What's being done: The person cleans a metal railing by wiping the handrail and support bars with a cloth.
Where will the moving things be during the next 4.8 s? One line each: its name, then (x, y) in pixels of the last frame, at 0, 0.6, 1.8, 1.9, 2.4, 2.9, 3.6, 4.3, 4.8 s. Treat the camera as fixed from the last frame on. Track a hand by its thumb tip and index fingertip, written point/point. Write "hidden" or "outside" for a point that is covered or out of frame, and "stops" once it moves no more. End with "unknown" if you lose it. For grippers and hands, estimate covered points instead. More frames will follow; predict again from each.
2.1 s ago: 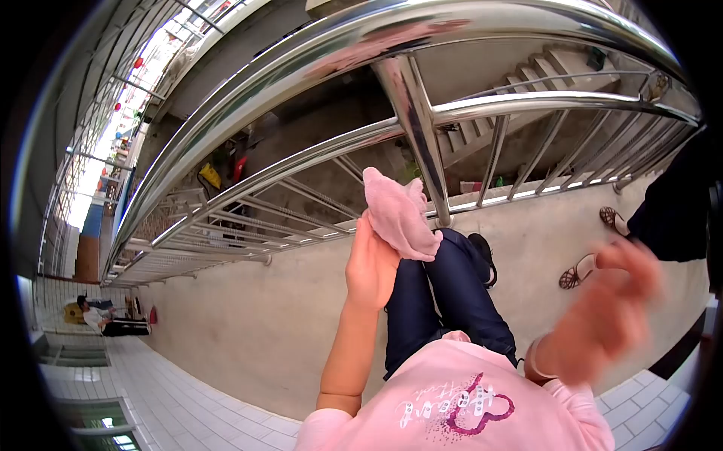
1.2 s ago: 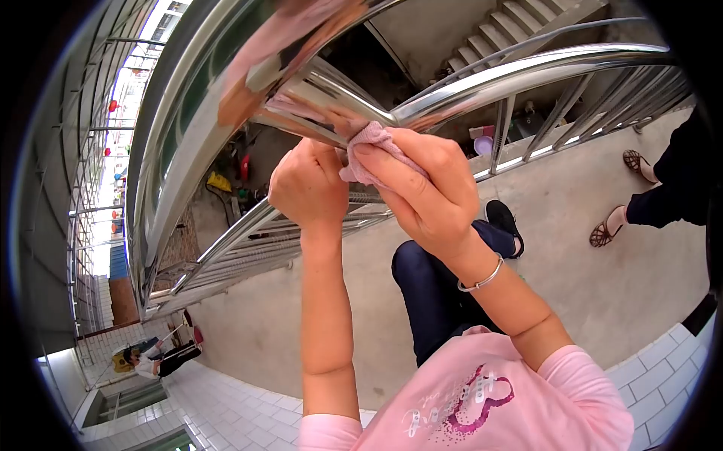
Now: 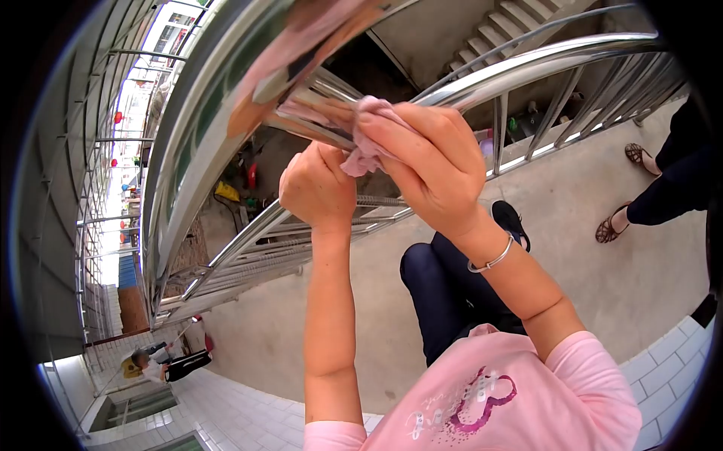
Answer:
pink cloth: (368, 133) (326, 149) (357, 139) (364, 143) (539, 263) (536, 258) (506, 294) (502, 299) (523, 329)
left hand: (335, 137)/(333, 155) (322, 141)/(324, 157) (317, 136)/(325, 154) (316, 138)/(325, 154) (318, 136)/(325, 151) (505, 285)/(505, 261) (498, 303)/(499, 292) (504, 314)/(507, 299) (535, 370)/(544, 363)
right hand: (381, 141)/(374, 116) (312, 152)/(314, 104) (320, 142)/(359, 83) (333, 152)/(364, 96) (545, 236)/(542, 240) (548, 220)/(536, 221) (512, 259)/(496, 266) (484, 295)/(475, 279) (521, 317)/(501, 290)

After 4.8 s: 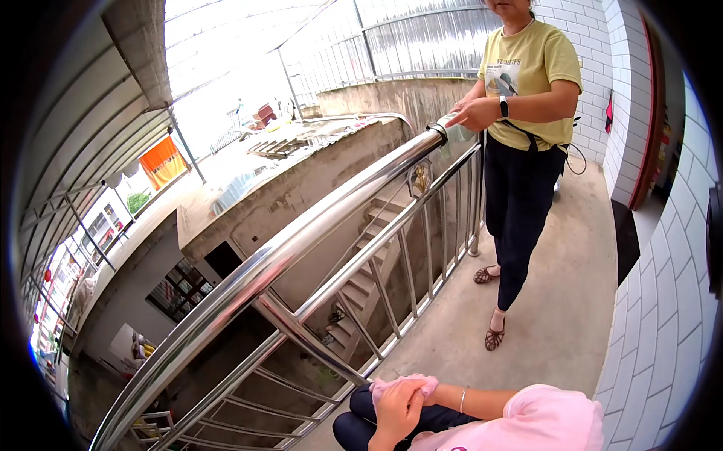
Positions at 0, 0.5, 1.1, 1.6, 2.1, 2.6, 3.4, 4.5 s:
pink cloth: (407, 386) (407, 376) (402, 361) (299, 317) (289, 319) (257, 317) (283, 310) (270, 319)
left hand: (420, 387)/(421, 381) (366, 386)/(364, 375) (246, 348)/(249, 354) (244, 342)/(251, 361) (244, 342)/(250, 360) (244, 342)/(250, 359) (244, 343)/(249, 359) (238, 347)/(242, 357)
right hand: (411, 390)/(390, 386) (392, 385)/(381, 374) (390, 363)/(383, 353) (287, 325)/(278, 315) (278, 321)/(275, 309) (249, 309)/(254, 296) (266, 305)/(260, 304) (265, 320)/(270, 293)

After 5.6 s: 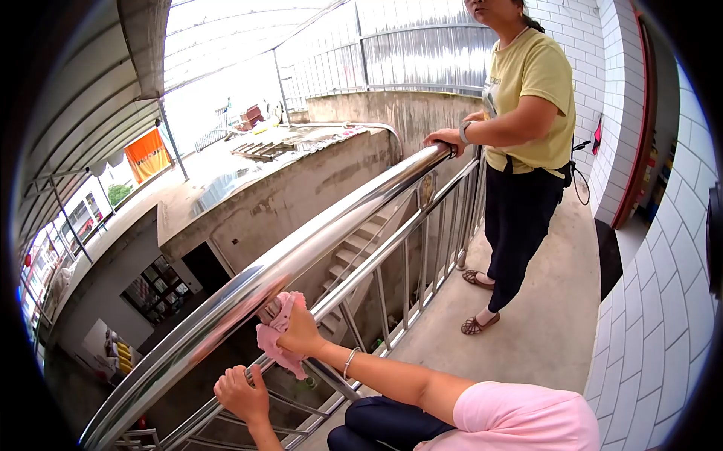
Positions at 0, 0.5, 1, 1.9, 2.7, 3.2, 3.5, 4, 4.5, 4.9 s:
pink cloth: (276, 334) (277, 333) (299, 333) (166, 371) (314, 253) (313, 254) (313, 255) (313, 255) (306, 247) (298, 255)
left hand: (252, 362)/(244, 373) (241, 363)/(241, 370) (246, 358)/(247, 365) (253, 365)/(247, 363) (223, 345)/(226, 339) (220, 304)/(223, 303) (221, 301)/(223, 301) (218, 303)/(221, 303) (210, 294)/(207, 309) (190, 296)/(191, 334)
right hand: (266, 329)/(276, 299) (266, 331)/(276, 300) (288, 324)/(289, 312) (171, 386)/(168, 379) (306, 224)/(310, 218) (305, 225)/(315, 221) (305, 226)/(316, 223) (306, 225)/(314, 222) (306, 232)/(306, 228) (300, 254)/(287, 238)

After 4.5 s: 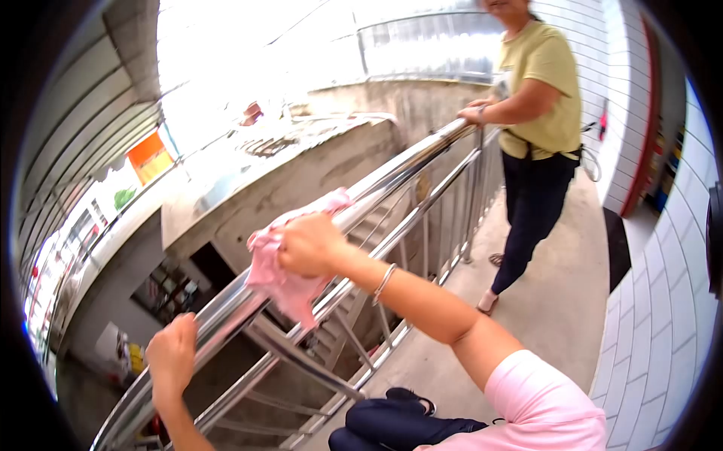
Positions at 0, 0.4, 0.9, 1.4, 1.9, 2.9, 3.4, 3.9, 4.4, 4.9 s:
pink cloth: (282, 262) (274, 272) (201, 338) (277, 282) (298, 328) (287, 330) (268, 352) (271, 351) (284, 359) (288, 353)
left hand: (188, 316)/(189, 329) (172, 318)/(178, 352) (172, 337)/(166, 343) (171, 334)/(168, 333) (170, 329)/(180, 345) (170, 329)/(177, 342) (166, 331)/(175, 345) (164, 334)/(171, 347) stops
right hand: (281, 247)/(282, 241) (275, 271)/(262, 254) (181, 345)/(182, 328) (274, 271)/(269, 259) (273, 327)/(283, 304) (253, 313)/(245, 302) (259, 326)/(247, 309) (256, 328)/(260, 301) (261, 348)/(264, 332) (271, 336)/(275, 317)

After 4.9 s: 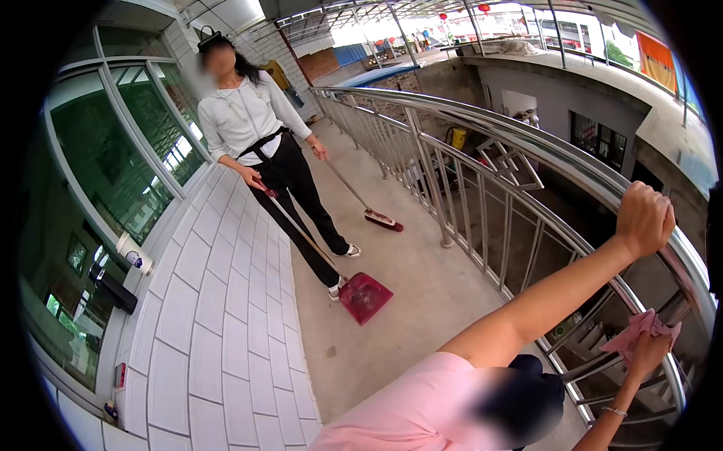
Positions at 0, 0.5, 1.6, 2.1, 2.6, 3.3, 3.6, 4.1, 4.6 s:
pink cloth: (637, 333) (637, 334) (647, 329) (654, 336) (657, 351) (665, 336) (665, 340) (656, 328) (658, 339)
left hand: (667, 207)/(659, 216) (668, 217)/(663, 214) (623, 270)/(606, 276) (625, 268)/(610, 275) stops
right hand: (654, 314)/(666, 316) (653, 317)/(667, 321) (652, 322)/(670, 317) (663, 324)/(672, 313) (657, 358)/(668, 340) (675, 325)/(682, 314) (670, 334)/(675, 320) (667, 318)/(670, 313) (661, 328)/(668, 316)

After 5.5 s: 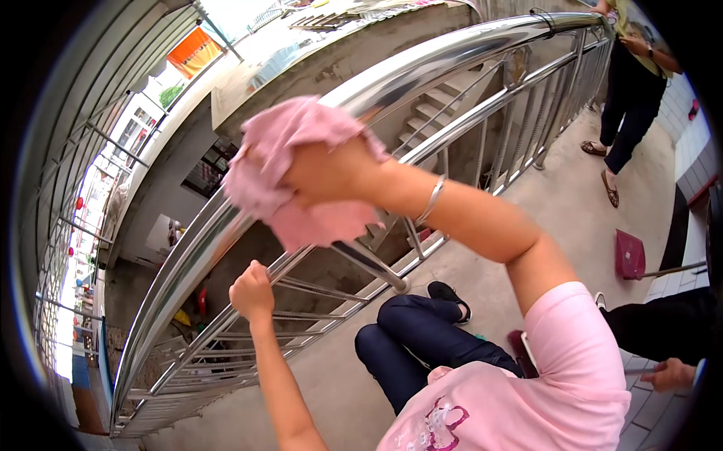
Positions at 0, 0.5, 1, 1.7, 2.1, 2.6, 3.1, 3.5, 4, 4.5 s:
pink cloth: (291, 167) (516, 63) (396, 104) (317, 225) (311, 223) (310, 230) (377, 213) (437, 167) (483, 130) (344, 227)
right hand: (289, 179)/(277, 165) (499, 49)/(484, 22) (390, 101)/(354, 64) (294, 226)/(312, 186) (291, 200)/(278, 184) (298, 214)/(296, 183) (375, 198)/(363, 185) (446, 154)/(436, 131) (487, 126)/(480, 97) (357, 237)/(339, 209)

